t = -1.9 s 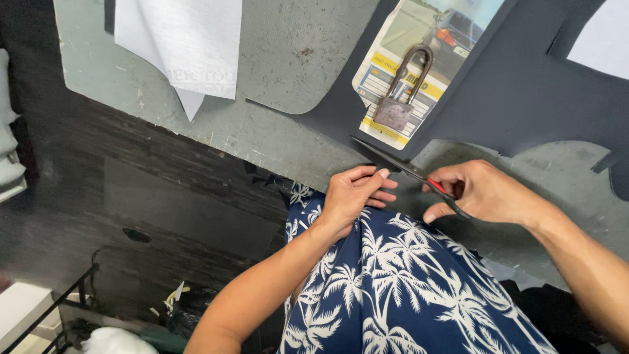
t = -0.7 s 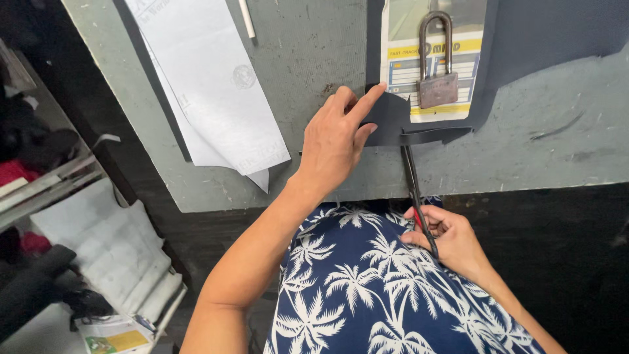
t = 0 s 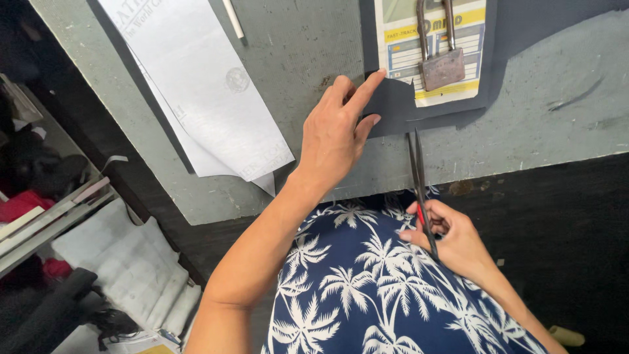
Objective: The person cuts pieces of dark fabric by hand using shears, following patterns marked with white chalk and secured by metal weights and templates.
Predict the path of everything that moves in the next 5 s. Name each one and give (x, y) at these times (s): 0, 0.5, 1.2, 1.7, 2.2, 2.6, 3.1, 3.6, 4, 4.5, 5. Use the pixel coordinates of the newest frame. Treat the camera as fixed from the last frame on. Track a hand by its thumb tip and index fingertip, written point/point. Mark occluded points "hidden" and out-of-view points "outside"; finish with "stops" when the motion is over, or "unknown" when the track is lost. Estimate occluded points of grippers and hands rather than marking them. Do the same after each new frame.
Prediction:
shears with red and black handles: (420, 192) (410, 183) (416, 180) (432, 165) (468, 134) (485, 108) (484, 99) (477, 103) (451, 127) (426, 145) (408, 156)
long thin dark fabric offcut: (390, 120) (390, 120) (390, 120) (393, 115) (403, 101) (407, 101) (411, 101) (409, 102) (404, 99) (402, 108) (396, 113)
left hand: (375, 121)/(381, 70) (372, 122)/(380, 71) (375, 125)/(367, 60) (383, 117)/(371, 117) (390, 106)/(377, 112) (397, 101)/(383, 108) (401, 102)/(388, 107) (401, 102)/(387, 109) (396, 106)/(382, 110) (393, 116)/(382, 115) (386, 123)/(379, 119)
right hand: (403, 237)/(409, 218) (390, 226)/(400, 212) (398, 222)/(406, 208) (420, 211)/(426, 198) (475, 182)/(477, 164) (508, 154)/(505, 135) (508, 144)/(504, 126) (495, 150)/(494, 131) (454, 173)/(458, 158) (414, 190)/(420, 179) (391, 197)/(397, 186)

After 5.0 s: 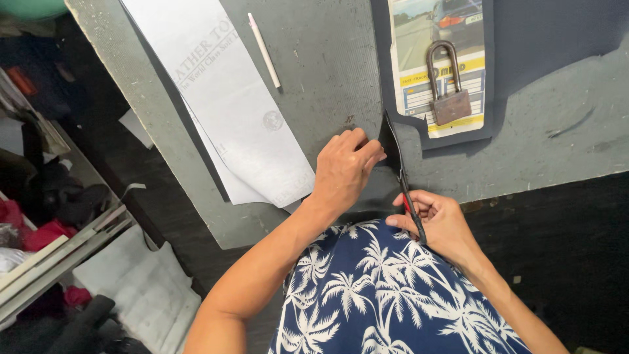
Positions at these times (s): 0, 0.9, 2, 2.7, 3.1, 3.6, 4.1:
shears with red and black handles: (404, 184) (437, 172) (401, 188) (393, 170) (390, 158) (390, 144) (387, 118)
long thin dark fabric offcut: (390, 148) (383, 149) (383, 151) (381, 149) (379, 148) (377, 156) (373, 155)
left hand: (382, 156)/(375, 153) (374, 158)/(370, 138) (373, 160)/(369, 141) (374, 162)/(371, 142) (373, 161)/(372, 141) (368, 164)/(372, 141) (361, 163)/(371, 139)
right hand: (390, 223)/(396, 212) (440, 216)/(441, 200) (386, 225)/(392, 214) (374, 211)/(383, 200) (372, 202)/(381, 192) (372, 187)/(382, 178) (371, 163)/(380, 154)

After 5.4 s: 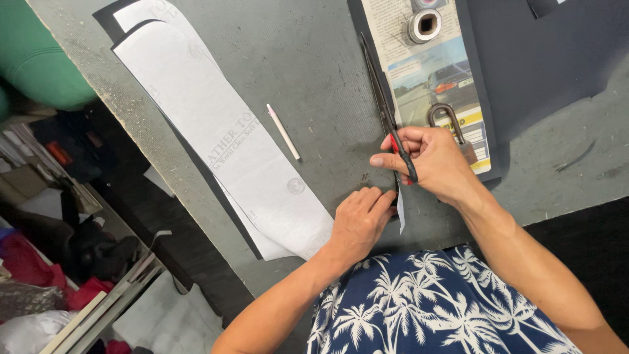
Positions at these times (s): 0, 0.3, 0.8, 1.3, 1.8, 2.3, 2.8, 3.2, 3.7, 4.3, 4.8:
shears with red and black handles: (387, 116) (382, 95) (372, 68) (358, 51) (349, 35) (332, 30) (479, 90) (560, 90) (561, 105) (511, 149) (486, 155)
long-shackle padlock: (452, 131) (452, 131) (452, 131) (452, 131) (452, 131) (452, 131) (452, 131) (452, 131) (418, 159) (348, 241) (338, 229)
shiny metal socket weight: (425, 26) (425, 26) (425, 26) (425, 26) (425, 26) (425, 26) (425, 26) (425, 26) (409, 59) (385, 160) (388, 153)
dark metal socket weight: hidden hidden hidden hidden hidden outside outside outside outside (441, 110) (449, 99)
newspaper template on dark fabric piece: (429, 71) (429, 71) (429, 71) (429, 71) (429, 71) (429, 71) (429, 71) (429, 71) (386, 81) (361, 165) (365, 161)
long thin dark fabric offcut: (399, 200) (400, 199) (400, 199) (399, 199) (406, 201) (410, 202) (319, 139) stops
left hand: (393, 213)/(394, 194) (393, 214)/(394, 194) (393, 213)/(395, 194) (393, 209)/(395, 193) (394, 208)/(394, 198) (394, 208)/(393, 199) (368, 195)/(364, 180) (445, 184)/(440, 175) (418, 203)/(418, 209) (339, 262)/(321, 263) (443, 114)/(454, 83)
right hand: (374, 159)/(384, 154) (368, 139)/(379, 136) (356, 114)/(367, 112) (341, 97)/(351, 96) (329, 81)/(338, 85) (310, 64)/(320, 78) (469, 138)/(459, 125) (545, 137)/(534, 130) (555, 151)/(544, 144) (517, 192)/(512, 181) (476, 194)/(478, 185)

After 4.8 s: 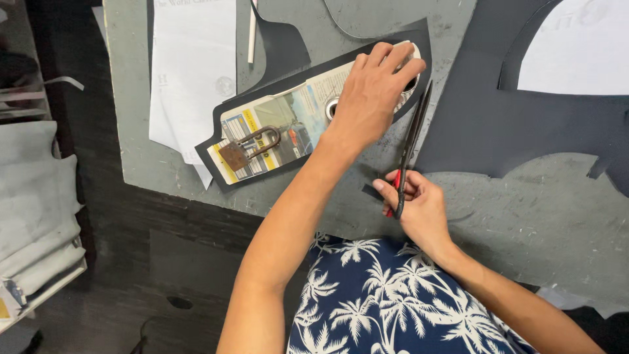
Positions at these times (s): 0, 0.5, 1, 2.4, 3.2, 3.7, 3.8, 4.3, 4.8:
shears with red and black handles: (406, 157) (405, 151) (408, 150) (437, 128) (461, 102) (479, 88) (483, 87) (498, 70) (501, 56)
left hand: (397, 95)/(421, 62) (395, 91)/(414, 60) (399, 97)/(415, 58) (391, 91)/(412, 60) (392, 89)/(411, 57) (393, 87)/(410, 54) stops
right hand: (378, 185)/(385, 183) (375, 176)/(384, 177) (380, 176)/(387, 177) (418, 167)/(425, 158) (457, 149)/(466, 137) (486, 137)/(494, 122) (492, 133)/(500, 118) (515, 113)/(519, 91) (529, 96)/(527, 70)

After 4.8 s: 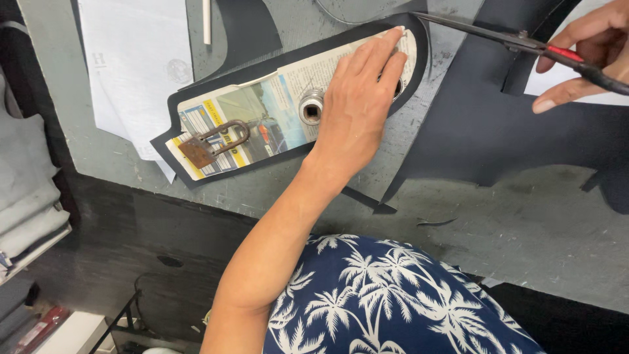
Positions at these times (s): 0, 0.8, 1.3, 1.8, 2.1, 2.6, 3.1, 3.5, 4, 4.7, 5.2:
shears with red and black handles: (524, 43) (534, 27) (542, 6) (523, 38) (462, 106) (439, 119) (484, 154) (456, 179) (522, 163) (524, 210) (524, 210)
long-shackle padlock: (211, 145) (211, 145) (211, 145) (211, 145) (211, 145) (211, 145) (211, 145) (211, 145) (211, 145) (209, 138) (292, 187)
shiny metal socket weight: (312, 107) (312, 107) (312, 107) (312, 107) (312, 107) (312, 107) (312, 107) (312, 107) (312, 107) (312, 107) (326, 131)
dark metal socket weight: (376, 100) (376, 100) (376, 100) (376, 100) (376, 100) (376, 100) (376, 100) (376, 100) (376, 100) (361, 100) (373, 185)
long thin dark fabric offcut: (248, 25) (248, 25) (248, 25) (248, 25) (248, 25) (248, 25) (248, 25) (246, 17) (142, 200) (38, 200) (38, 200)
left hand: (372, 92)/(399, 54) (372, 93)/(392, 57) (369, 90)/(390, 52) (373, 92)/(395, 56) (381, 86)/(402, 54) (377, 86)/(401, 52) (402, 26)/outside outside outside (217, 160)/(191, 130) (282, 198)/(285, 177)
right hand: (546, 100)/(551, 66) (574, 79)/(561, 50) (571, 75)/(560, 49) (543, 91)/(540, 60) (452, 160)/(460, 144) (412, 153)/(414, 147) (448, 190)/(457, 175) (425, 216)/(439, 201) (487, 216)/(536, 195) (353, 97)/(345, 49) (326, 144)/(312, 121)

